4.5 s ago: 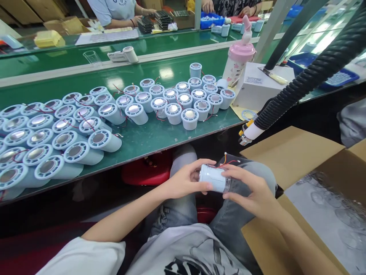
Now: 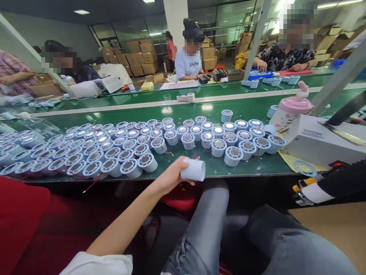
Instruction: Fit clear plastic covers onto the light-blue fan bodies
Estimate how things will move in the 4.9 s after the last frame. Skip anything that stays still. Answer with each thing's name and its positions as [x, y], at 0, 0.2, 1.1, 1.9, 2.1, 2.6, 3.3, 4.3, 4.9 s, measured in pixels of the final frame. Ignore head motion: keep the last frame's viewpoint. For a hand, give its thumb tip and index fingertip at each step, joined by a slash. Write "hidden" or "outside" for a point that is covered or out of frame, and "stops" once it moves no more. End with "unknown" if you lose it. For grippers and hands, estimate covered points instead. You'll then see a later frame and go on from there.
light-blue fan body: [193, 170] [224, 198] [248, 234] [260, 232] [263, 237] [266, 232] [268, 239] [270, 244] [289, 209]
clear plastic cover: hidden [282, 239] [276, 238] [273, 244] [277, 248] [279, 243] [281, 247] [283, 253] [293, 223]
left hand: [191, 162]/[193, 166] [219, 176]/[228, 196] [267, 223]/[258, 236] [270, 270]/[269, 226] [265, 268]/[272, 228] [268, 259]/[268, 215] [261, 272]/[278, 220] [260, 274]/[281, 228] [302, 209]/[301, 194]

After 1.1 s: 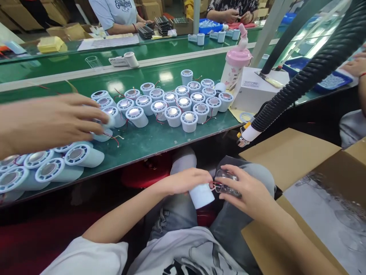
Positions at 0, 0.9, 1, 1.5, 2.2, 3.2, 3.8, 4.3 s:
light-blue fan body: [201, 194] [211, 187] [213, 190] [215, 185] [217, 190] [218, 193] [233, 159] [225, 154]
clear plastic cover: [226, 183] [222, 190] [225, 192] [226, 188] [226, 191] [228, 195] [236, 168] [230, 164]
left hand: [216, 177]/[213, 189] [221, 210]/[219, 178] [218, 210]/[222, 179] [218, 204]/[219, 169] [213, 217]/[223, 172] [212, 219]/[225, 177] [240, 156]/[241, 144] [232, 153]/[232, 142]
right hand: [224, 191]/[218, 182] [224, 187]/[226, 199] [227, 186]/[234, 200] [226, 201]/[221, 183] [227, 203]/[225, 180] [232, 179]/[222, 190] [237, 160]/[228, 164] [234, 157]/[223, 161]

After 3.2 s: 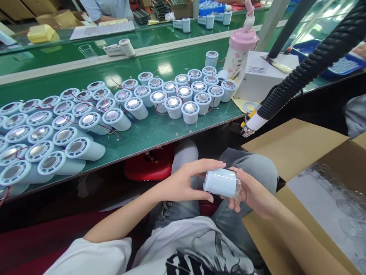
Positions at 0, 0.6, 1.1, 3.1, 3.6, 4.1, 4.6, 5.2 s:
light-blue fan body: [221, 183] [234, 149] [226, 145] outside outside stops
clear plastic cover: [230, 184] [238, 158] [232, 155] hidden hidden hidden hidden hidden
light-blue fan body: hidden hidden hidden [81, 161] [115, 154] [155, 169] [200, 177] [204, 174]
clear plastic cover: hidden hidden hidden hidden hidden [207, 184] [221, 182] [215, 177]
left hand: [215, 208]/[228, 167] [243, 146]/[244, 134] [234, 143]/[234, 132] outside [118, 161]/[105, 153] [142, 155]/[155, 159] [209, 185]/[207, 171] [208, 187]/[207, 162]
right hand: [235, 169]/[224, 180] [239, 151]/[230, 154] [236, 148]/[225, 152] unknown

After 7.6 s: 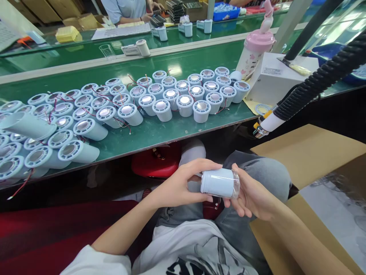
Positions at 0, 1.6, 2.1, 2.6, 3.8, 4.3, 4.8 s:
light-blue fan body: [218, 183] hidden [152, 60] stops
light-blue fan body: hidden hidden hidden [164, 155] [216, 171] [218, 177] [218, 178]
clear plastic cover: hidden hidden hidden [239, 178] [227, 174] [228, 178] [229, 180]
right hand: [227, 163]/[225, 200] [296, 138]/[295, 133] unknown

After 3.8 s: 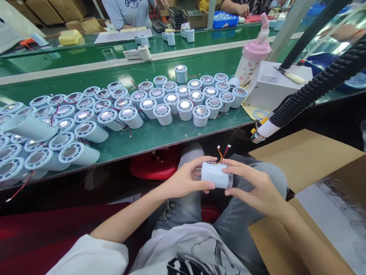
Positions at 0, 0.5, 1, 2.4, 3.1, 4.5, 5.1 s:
light-blue fan body: [215, 175] [217, 181] [218, 182] [241, 148] [229, 161] [225, 163] [225, 164]
clear plastic cover: [226, 178] [227, 182] [228, 184] [244, 159] [243, 166] [244, 170] [244, 171]
left hand: [216, 189]/[218, 160] [215, 203]/[223, 163] [213, 205]/[223, 165] [250, 145]/[251, 139] [230, 167]/[239, 157] [226, 172]/[238, 160] [226, 174]/[238, 164]
right hand: [227, 189]/[222, 173] [228, 193]/[224, 172] [229, 185]/[225, 171] [248, 154]/[235, 152] [248, 154]/[238, 167] [248, 154]/[238, 170] [247, 155]/[238, 171]

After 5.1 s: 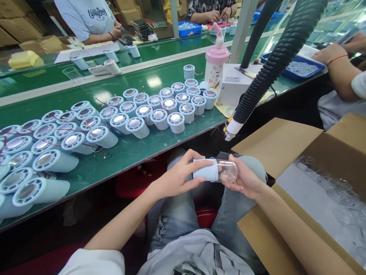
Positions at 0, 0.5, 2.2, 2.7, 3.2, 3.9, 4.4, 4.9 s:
light-blue fan body: hidden hidden hidden hidden [96, 188] [180, 186] [183, 186] [180, 193]
clear plastic cover: hidden hidden hidden hidden hidden [196, 186] [193, 185] [191, 193]
left hand: [205, 180]/[215, 167] [204, 183]/[214, 176] outside [82, 182]/[66, 188] [85, 187]/[98, 176] [191, 206]/[189, 174] [184, 202]/[184, 169] [180, 215]/[182, 174]

